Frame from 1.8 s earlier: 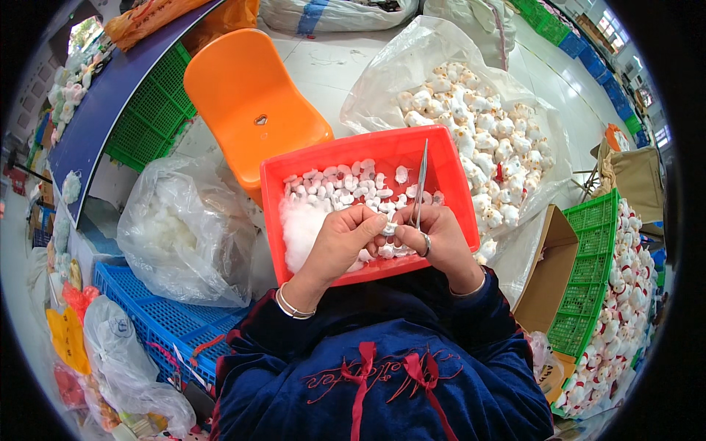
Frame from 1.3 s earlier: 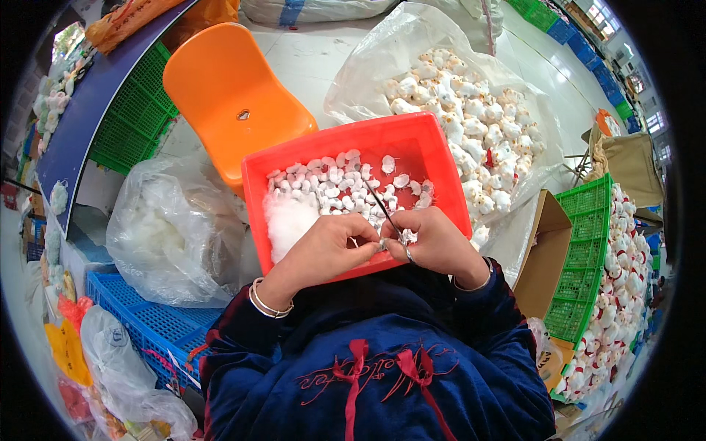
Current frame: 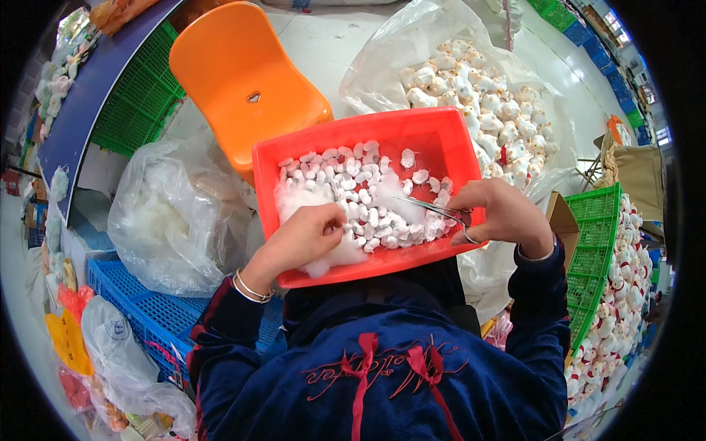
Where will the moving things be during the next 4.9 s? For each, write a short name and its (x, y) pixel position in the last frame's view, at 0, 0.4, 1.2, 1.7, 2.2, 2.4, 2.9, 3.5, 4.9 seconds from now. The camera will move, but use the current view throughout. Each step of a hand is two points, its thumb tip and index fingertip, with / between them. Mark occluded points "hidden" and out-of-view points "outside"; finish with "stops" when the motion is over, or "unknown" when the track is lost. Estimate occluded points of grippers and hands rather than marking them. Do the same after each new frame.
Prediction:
metal forceps: (432, 207) (406, 213) (408, 217) (408, 218) (415, 213) (415, 212) (408, 221) (407, 213) (399, 212)
small white fabric toy part: (339, 226) (355, 193) (365, 195) (365, 203) (361, 198) (363, 196) (352, 188) (353, 195) (358, 196)
tuft of white stuffing: (392, 196) (379, 200) (383, 204) (383, 210) (381, 205) (381, 203) (373, 199) (371, 195) (366, 198)
left hand: (337, 231)/(341, 221) (352, 201)/(358, 188) (362, 199)/(370, 197) (368, 206)/(370, 205) (361, 202)/(364, 194) (364, 201)/(368, 195) (349, 190)/(355, 184) (360, 200)/(362, 193) (351, 198)/(357, 192)
right hand: (457, 237)/(449, 214) (441, 241)/(438, 218) (426, 244)/(427, 223) (431, 242)/(429, 214) (444, 244)/(441, 208) (441, 242)/(439, 218) (433, 256)/(429, 208) (440, 243)/(432, 205) (423, 241)/(418, 211)

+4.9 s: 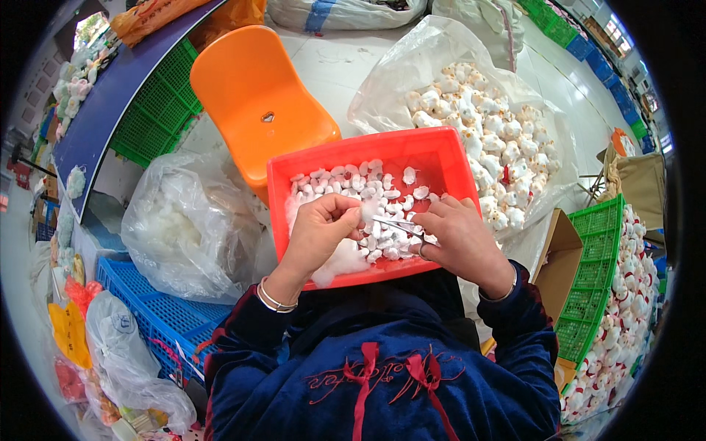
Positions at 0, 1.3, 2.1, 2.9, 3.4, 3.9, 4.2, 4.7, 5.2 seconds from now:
metal forceps: (399, 225) (397, 222) (394, 227) (418, 199) (413, 223) (409, 226) (400, 229) (404, 227) (392, 219)
tuft of white stuffing: hidden hidden hidden (374, 183) (372, 204) (367, 209) (367, 214) (372, 214) (363, 207)
left hand: (355, 211)/(361, 205) (361, 214)/(364, 214) (355, 217)/(361, 215) (337, 259)/(338, 255) (358, 210)/(365, 202) (358, 215)/(363, 211) (358, 218)/(367, 211) (364, 214)/(370, 209) (351, 201)/(357, 200)
right hand: (422, 252)/(417, 224) (425, 248)/(418, 225) (421, 251)/(415, 227) (434, 231)/(431, 212) (444, 247)/(434, 225) (439, 255)/(434, 217) (419, 272)/(415, 215) (433, 251)/(425, 231) (420, 247)/(419, 204)

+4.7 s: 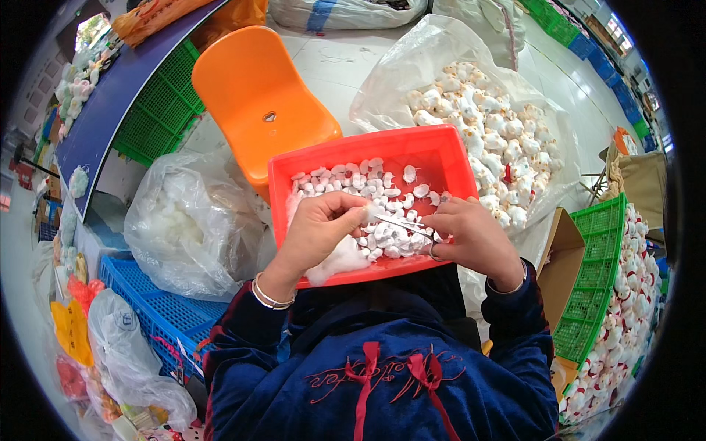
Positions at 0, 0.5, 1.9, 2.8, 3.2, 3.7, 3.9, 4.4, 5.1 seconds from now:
metal forceps: (404, 225) (391, 217) (394, 225) (376, 237) (363, 231) (378, 206) stops
small white fabric toy part: (365, 208) (356, 202) (352, 199) (360, 189) (357, 181) (352, 178) (353, 182) (345, 176) (351, 179)
tuft of white stuffing: (372, 212) (362, 205) (359, 201) hidden hidden hidden hidden hidden hidden
left hand: (363, 212)/(369, 207) (350, 199)/(356, 198) (339, 198)/(348, 192) (355, 198)/(357, 184) (353, 193)/(351, 177) (348, 188)/(353, 179) (348, 192)/(354, 186) (341, 187)/(342, 167) (350, 190)/(358, 179)
right hand: (433, 249)/(425, 228) (420, 245)/(418, 202) (417, 256)/(418, 204) (376, 271)/(380, 270) (352, 269)/(346, 271) (388, 238)/(394, 213) (393, 238)/(399, 213) (394, 244)/(403, 209) (387, 240)/(394, 217)

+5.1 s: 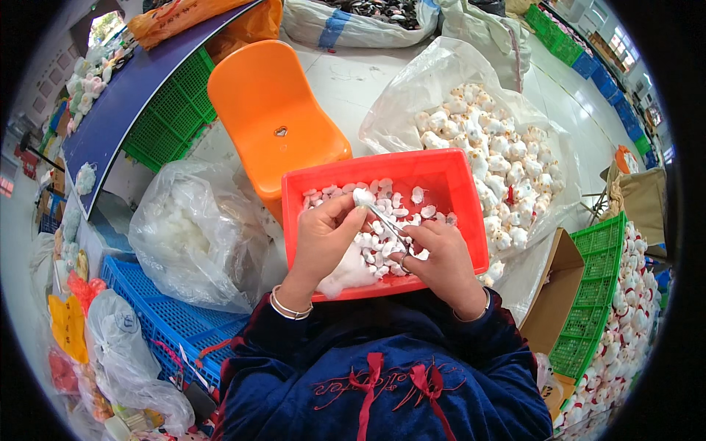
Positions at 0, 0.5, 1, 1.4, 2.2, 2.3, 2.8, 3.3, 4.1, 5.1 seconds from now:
metal forceps: (387, 224) (387, 224) (383, 228) (386, 229) (384, 229) (384, 230) (398, 228) (401, 226) (398, 238) (397, 235)
small white fabric toy part: (363, 198) (355, 201) (354, 200) (360, 200) (351, 201) (357, 203) (367, 216) (366, 219) (363, 219) (353, 212)
left hand: (361, 208)/(370, 198) (353, 207)/(361, 194) (351, 207)/(356, 189) (359, 209)/(367, 197) (351, 204)/(362, 194) (359, 210)/(366, 197) (361, 213)/(368, 206) (355, 212)/(362, 210) (375, 231)/(383, 221) (357, 220)/(365, 227)
right hand: (395, 257)/(402, 236) (399, 271)/(408, 232) (394, 272)/(402, 242) (391, 267)/(397, 241) (395, 269)/(399, 246) (392, 270)/(396, 248) (421, 257)/(422, 233) (428, 259)/(429, 215) (416, 270)/(415, 249) (410, 272)/(419, 241)

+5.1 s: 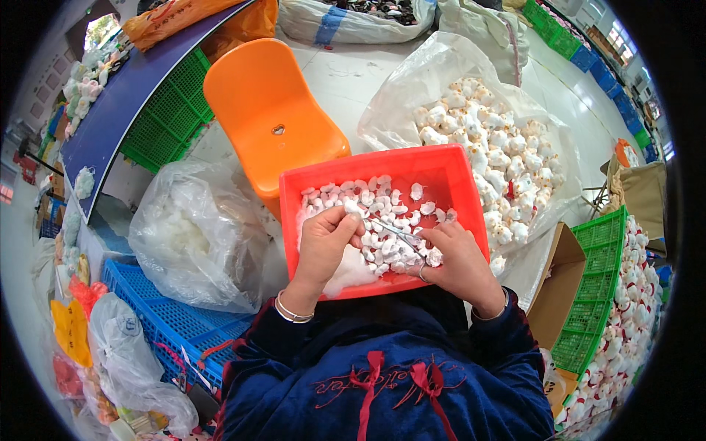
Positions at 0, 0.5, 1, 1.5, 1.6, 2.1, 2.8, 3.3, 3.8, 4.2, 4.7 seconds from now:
metal forceps: (397, 233) (393, 229) (393, 233) (397, 232) (401, 234) (429, 240) (407, 197) (379, 239) (380, 241) (440, 252) (498, 198)
small white fabric toy part: (353, 209) (357, 210) (358, 209) (364, 212) (365, 215) (364, 216) (381, 228) (361, 202) (367, 201) (347, 187) hidden
left hand: (357, 217)/(365, 225) (357, 217)/(367, 218) (359, 216)/(368, 213) (362, 220)/(368, 212) (360, 217)/(366, 208) (359, 215)/(366, 215) (384, 236)/(383, 226) (355, 210)/(358, 199) (364, 215)/(366, 209) (347, 198)/(351, 192) (421, 213)/(412, 208)
right hand: (411, 269)/(419, 238) (405, 269)/(411, 230) (406, 268)/(407, 239) (411, 266)/(416, 244) (420, 264)/(422, 242) (423, 259)/(426, 241) (389, 228)/(397, 220) (385, 286)/(400, 276) (372, 282)/(389, 275) (429, 265)/(436, 249) (474, 224)/(473, 218)

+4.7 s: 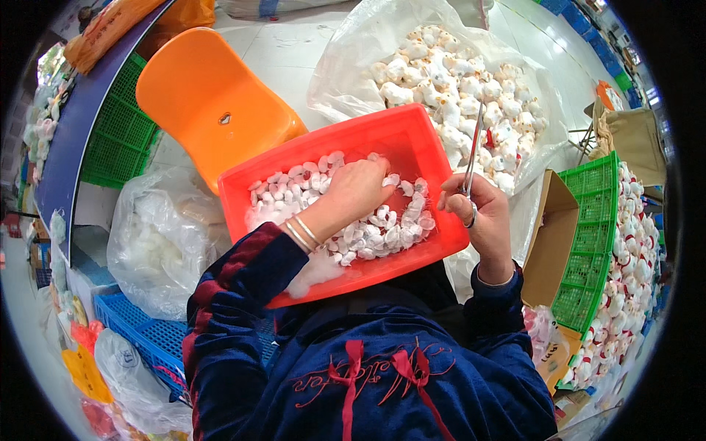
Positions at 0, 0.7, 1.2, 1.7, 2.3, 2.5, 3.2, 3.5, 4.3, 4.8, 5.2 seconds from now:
metal forceps: (472, 163) (417, 176) (366, 208) (374, 220) (371, 225) (371, 225) (371, 250) (378, 268) (384, 251) (381, 247) (378, 232)
small white fabric toy part: (392, 181) (373, 210) (327, 204) (326, 213) (329, 224) (330, 224) (332, 257) (340, 280) (339, 254) (340, 248) (314, 211)
left hand: (386, 185)/(376, 180) (368, 209)/(374, 205) (319, 204)/(330, 204) (320, 206)/(330, 208) (322, 215)/(332, 216) (323, 215)/(334, 217) (320, 244)/(323, 240) (325, 273)/(329, 265) (338, 252)/(343, 250) (340, 244)/(344, 244) (322, 212)/(315, 229)
right hand: (445, 199)/(444, 189) (383, 217)/(387, 206) (394, 242)/(391, 213) (406, 249)/(403, 223) (402, 256)/(397, 230) (402, 255)/(397, 231) (401, 294)/(387, 251) (406, 305)/(381, 262) (402, 287)/(408, 265) (404, 282)/(419, 261) (420, 260)/(426, 241)

